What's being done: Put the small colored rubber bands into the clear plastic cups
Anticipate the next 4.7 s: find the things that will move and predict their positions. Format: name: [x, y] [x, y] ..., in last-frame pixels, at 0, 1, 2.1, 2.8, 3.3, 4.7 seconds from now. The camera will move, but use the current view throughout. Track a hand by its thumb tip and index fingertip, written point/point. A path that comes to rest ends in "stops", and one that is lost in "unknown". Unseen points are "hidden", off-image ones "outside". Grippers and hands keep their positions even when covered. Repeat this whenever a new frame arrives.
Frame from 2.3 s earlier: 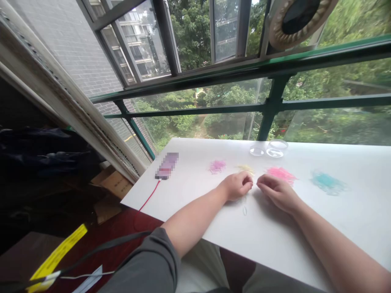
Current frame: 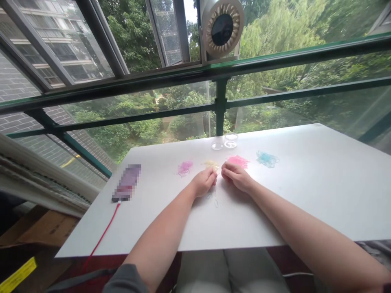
left hand: [217, 175]/[215, 181] [217, 175]/[215, 180] [217, 177]/[214, 182] [218, 180]/[215, 183] [220, 179]/[217, 182] [220, 183]/[219, 184]
right hand: [222, 170]/[226, 174] [221, 174]/[222, 174] [237, 162]/[235, 164] [245, 161]/[240, 154] [235, 189]/[226, 191] [226, 175]/[226, 176]

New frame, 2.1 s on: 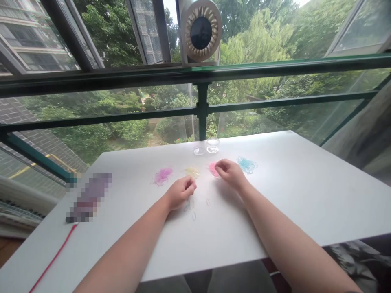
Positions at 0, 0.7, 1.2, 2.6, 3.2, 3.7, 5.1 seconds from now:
right hand: [217, 169]/[216, 171] [226, 168]/[221, 160] [215, 198]/[206, 200] [206, 183]/[206, 184] [203, 193]/[204, 194] [202, 187]/[203, 190] [204, 191]/[205, 192]

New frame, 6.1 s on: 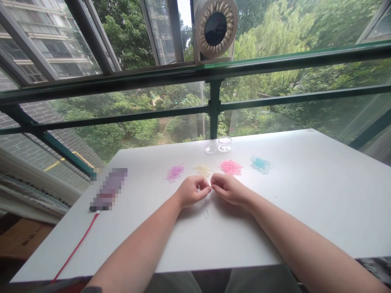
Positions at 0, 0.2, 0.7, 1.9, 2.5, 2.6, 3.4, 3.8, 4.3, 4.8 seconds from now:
small tangle of colored rubber bands: [211, 188] [211, 186] [210, 186] [210, 186] [211, 185] [211, 185] [209, 180] hidden hidden hidden
left hand: [209, 190]/[208, 192] [208, 190]/[206, 192] [209, 187]/[207, 189] [210, 186]/[208, 187] [211, 188]/[209, 188] [211, 187]/[209, 188] [206, 183]/[205, 184] [201, 178]/[201, 179] [201, 174]/[200, 172] [202, 177]/[202, 177]
right hand: [216, 188]/[216, 189] [216, 185]/[215, 186] [215, 187]/[216, 188] [214, 187]/[216, 188] [215, 187]/[212, 184] [215, 187]/[212, 185] [219, 180]/[216, 184] [217, 181]/[217, 184] [213, 201]/[208, 192] [211, 199]/[210, 201]

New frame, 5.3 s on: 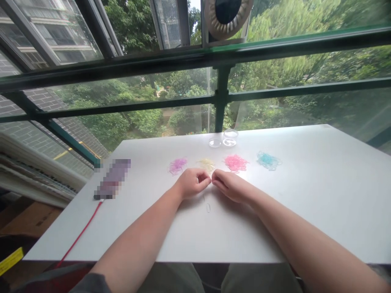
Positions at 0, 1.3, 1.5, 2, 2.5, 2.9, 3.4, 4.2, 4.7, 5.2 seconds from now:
left hand: [209, 182]/[209, 184] [207, 188]/[202, 190] [206, 185]/[201, 188] [208, 184]/[202, 186] [210, 184]/[206, 187] [210, 185]/[206, 188] [211, 184]/[206, 187] [212, 184]/[209, 187] [211, 185]/[208, 188] [211, 179]/[210, 180]
right hand: [215, 182]/[215, 184] [222, 185]/[222, 188] [224, 180]/[224, 182] [223, 175]/[223, 176] [217, 183]/[215, 177] [217, 183]/[216, 185] [219, 180]/[219, 181] [217, 184]/[218, 185] stops

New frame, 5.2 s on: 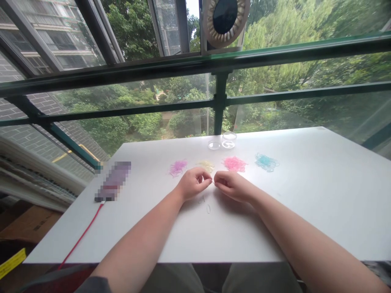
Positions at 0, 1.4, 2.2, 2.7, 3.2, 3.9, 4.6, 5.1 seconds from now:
left hand: [211, 182]/[210, 182] [202, 167]/[205, 165] [211, 179]/[211, 181] [211, 183]/[210, 183] [211, 182]/[211, 184] [207, 174]/[207, 176] [212, 177]/[211, 178] [214, 181]/[213, 182]
right hand: [219, 186]/[219, 188] [211, 194]/[204, 196] [215, 181]/[216, 183] [218, 182]/[218, 183] [217, 182]/[218, 184] [217, 183]/[218, 184] [219, 175]/[220, 177] [219, 176]/[219, 177]

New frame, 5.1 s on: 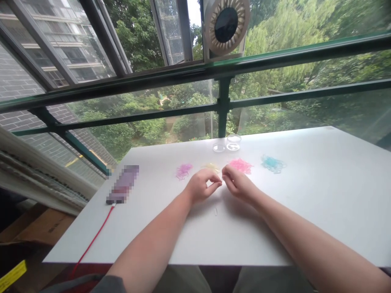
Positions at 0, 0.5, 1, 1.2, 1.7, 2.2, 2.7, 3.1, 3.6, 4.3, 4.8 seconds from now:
left hand: [220, 183]/[219, 184] [217, 179]/[217, 181] [216, 179]/[217, 178] [216, 179]/[216, 179] [218, 182]/[216, 181] [212, 175]/[211, 177] [212, 176]/[212, 178] [216, 188]/[216, 188] [213, 182]/[213, 184] [209, 174]/[210, 173] [205, 173]/[205, 174]
right hand: [225, 179]/[225, 180] [225, 179]/[225, 179] [223, 183]/[224, 182] [222, 184]/[223, 182] [224, 179]/[223, 183] [225, 183]/[224, 186] [225, 184]/[224, 188] [223, 185]/[223, 188] [226, 181]/[225, 183] [224, 179]/[225, 182] [224, 188]/[221, 190]

